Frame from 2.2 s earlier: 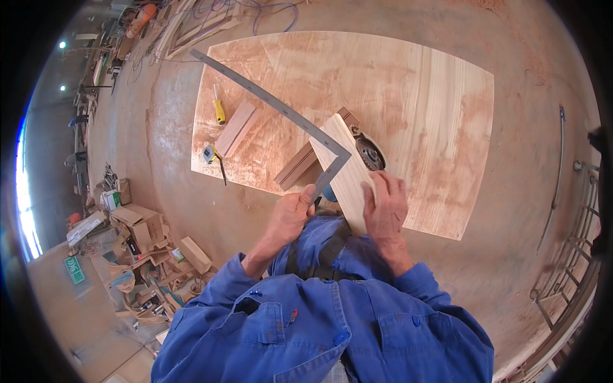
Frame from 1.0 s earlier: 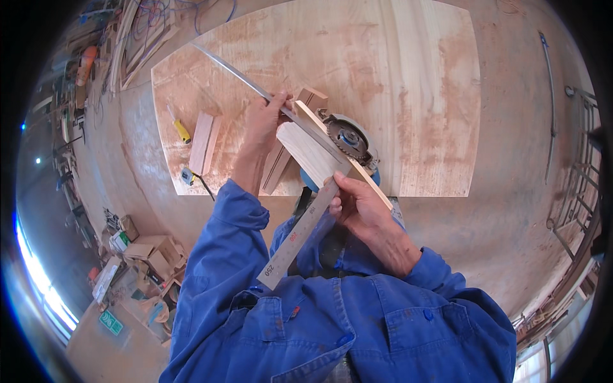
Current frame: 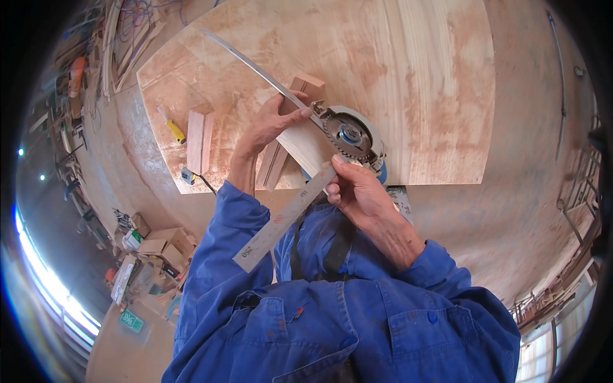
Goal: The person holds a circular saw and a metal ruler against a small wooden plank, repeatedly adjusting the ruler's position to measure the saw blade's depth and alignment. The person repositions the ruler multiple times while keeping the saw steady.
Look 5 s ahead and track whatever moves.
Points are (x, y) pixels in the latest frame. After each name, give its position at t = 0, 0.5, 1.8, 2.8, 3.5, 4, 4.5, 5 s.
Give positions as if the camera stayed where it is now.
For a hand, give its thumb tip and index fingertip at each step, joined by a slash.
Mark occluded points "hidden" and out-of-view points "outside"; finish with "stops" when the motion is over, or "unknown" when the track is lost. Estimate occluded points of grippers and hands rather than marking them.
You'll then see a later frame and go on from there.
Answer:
L-shaped metal ruler: (316, 120) (313, 120) (313, 123) (308, 129) (306, 132) stops
blue circular saw: (351, 139) (352, 137) (351, 138) (351, 145) (348, 148) stops
small pale wooden plank: (321, 153) (355, 170) (352, 170) (354, 182) (355, 186) stops
left hand: (308, 109)/(306, 97) (309, 112)/(300, 105) (309, 123)/(298, 108) (305, 126)/(294, 109) (300, 127)/(290, 111) stops
right hand: (338, 157)/(328, 170) (328, 161)/(314, 177) (321, 167)/(304, 176) (309, 178)/(293, 188) stops

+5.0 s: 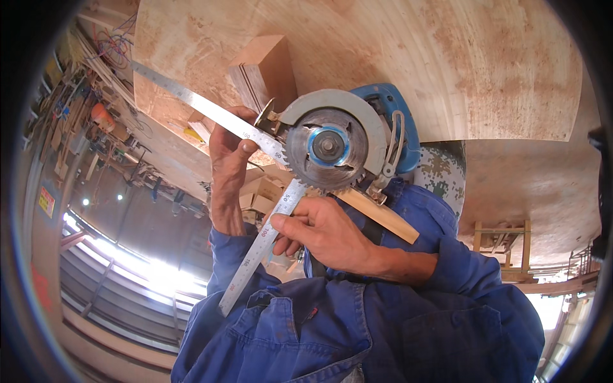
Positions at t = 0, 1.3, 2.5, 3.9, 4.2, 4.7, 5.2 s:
right hand: (277, 220)/(273, 231) (278, 220)/(272, 231) (281, 219)/(276, 232) (414, 179)/(421, 151) (387, 175)/(394, 126) (392, 156)/(390, 139) (386, 177)/(390, 146)

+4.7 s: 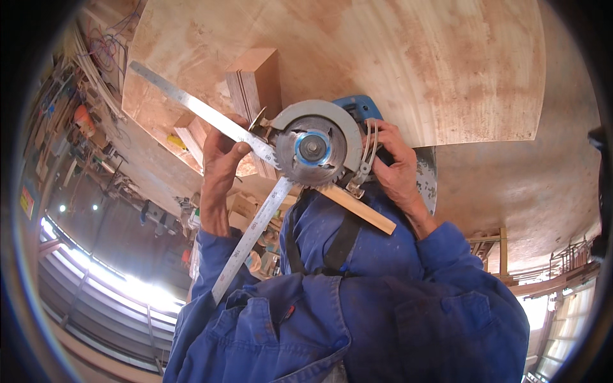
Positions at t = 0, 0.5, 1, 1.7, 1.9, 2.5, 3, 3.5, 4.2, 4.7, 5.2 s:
left hand: (248, 146)/(242, 122) (245, 144)/(241, 121) (245, 145)/(240, 121) (247, 146)/(243, 123) (247, 145)/(243, 123) (245, 147)/(241, 124) (247, 145)/(243, 120) (244, 146)/(241, 120) (243, 144)/(241, 118) (249, 142)/(242, 117) (248, 141)/(235, 112)
right hand: (367, 158)/(365, 143) (362, 178)/(365, 149) (359, 179)/(362, 142) (367, 183)/(370, 166) (378, 182)/(384, 161) (366, 193)/(362, 187) (364, 197)/(372, 162) (368, 192)/(374, 158) (369, 191)/(365, 184) (362, 198)/(368, 184) (368, 197)/(367, 181)

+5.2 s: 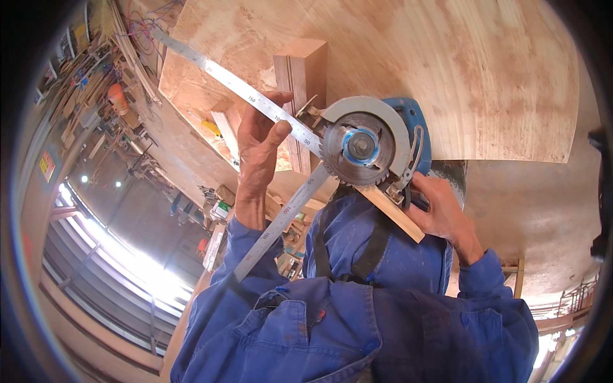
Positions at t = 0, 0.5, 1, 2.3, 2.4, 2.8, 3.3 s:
L-shaped metal ruler: (300, 133) (297, 130) (303, 129) (305, 119) stops
small pale wooden plank: (379, 201) (376, 197) (374, 195) (371, 189) (372, 191) stops
left hand: (292, 124)/(281, 95) (293, 118)/(280, 92) (288, 111)/(279, 95) (288, 113)/(280, 97) (289, 113)/(279, 98) (291, 115)/(265, 97) (290, 112)/(275, 96)
right hand: (405, 203)/(407, 186) (409, 200)/(407, 183) (413, 199)/(410, 183) (418, 193)/(413, 177) stops

